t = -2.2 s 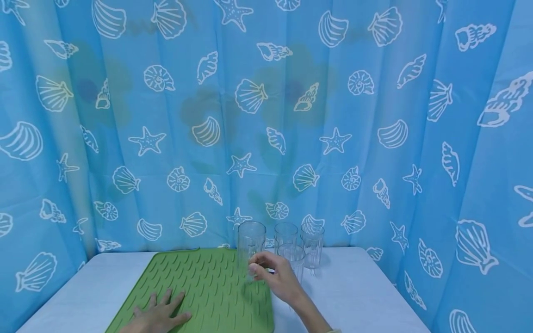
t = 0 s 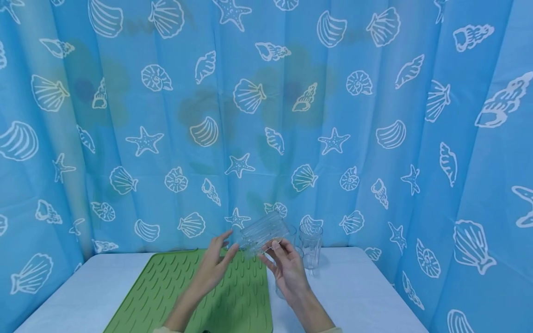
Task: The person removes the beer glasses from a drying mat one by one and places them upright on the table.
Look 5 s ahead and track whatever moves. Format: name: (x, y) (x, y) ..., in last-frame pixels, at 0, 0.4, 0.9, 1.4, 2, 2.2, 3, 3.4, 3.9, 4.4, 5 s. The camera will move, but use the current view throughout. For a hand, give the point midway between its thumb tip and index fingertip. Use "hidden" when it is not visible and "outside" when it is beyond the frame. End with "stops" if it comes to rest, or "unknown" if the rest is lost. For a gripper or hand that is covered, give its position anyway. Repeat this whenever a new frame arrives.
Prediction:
clear beer glass: (261, 234) (261, 233) (261, 234) (261, 233) (261, 231) (260, 232) (259, 236) (258, 240) (256, 245) stops
left hand: (241, 233) (244, 228) (248, 228) (249, 228) (247, 225) (246, 225) (242, 222) (246, 223) stops
right hand: (277, 239) (279, 237) (280, 237) (280, 237) (277, 239) (278, 240) (284, 237) (274, 239) (262, 253) stops

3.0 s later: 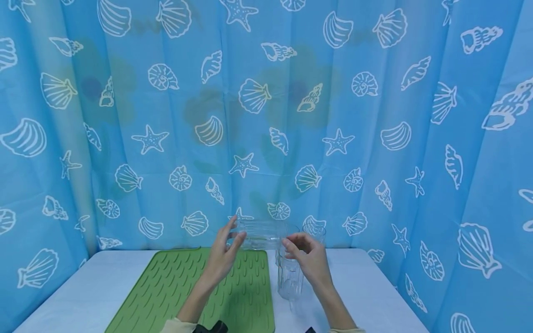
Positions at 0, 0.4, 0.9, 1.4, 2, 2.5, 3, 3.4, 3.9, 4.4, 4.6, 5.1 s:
clear beer glass: (262, 235) (262, 240) (259, 244) (258, 246) (258, 244) (263, 238) (272, 231) (286, 230) (303, 230) (319, 232) (324, 236) (326, 246)
left hand: (246, 221) (249, 222) (253, 224) (255, 225) (254, 223) (248, 226) (230, 238) (213, 260) (200, 281) (194, 293) unknown
right hand: (287, 237) (278, 239) (266, 253) (264, 256) (265, 256) (270, 252) (280, 247) (294, 245) (309, 244) (325, 244) (330, 245) (330, 253)

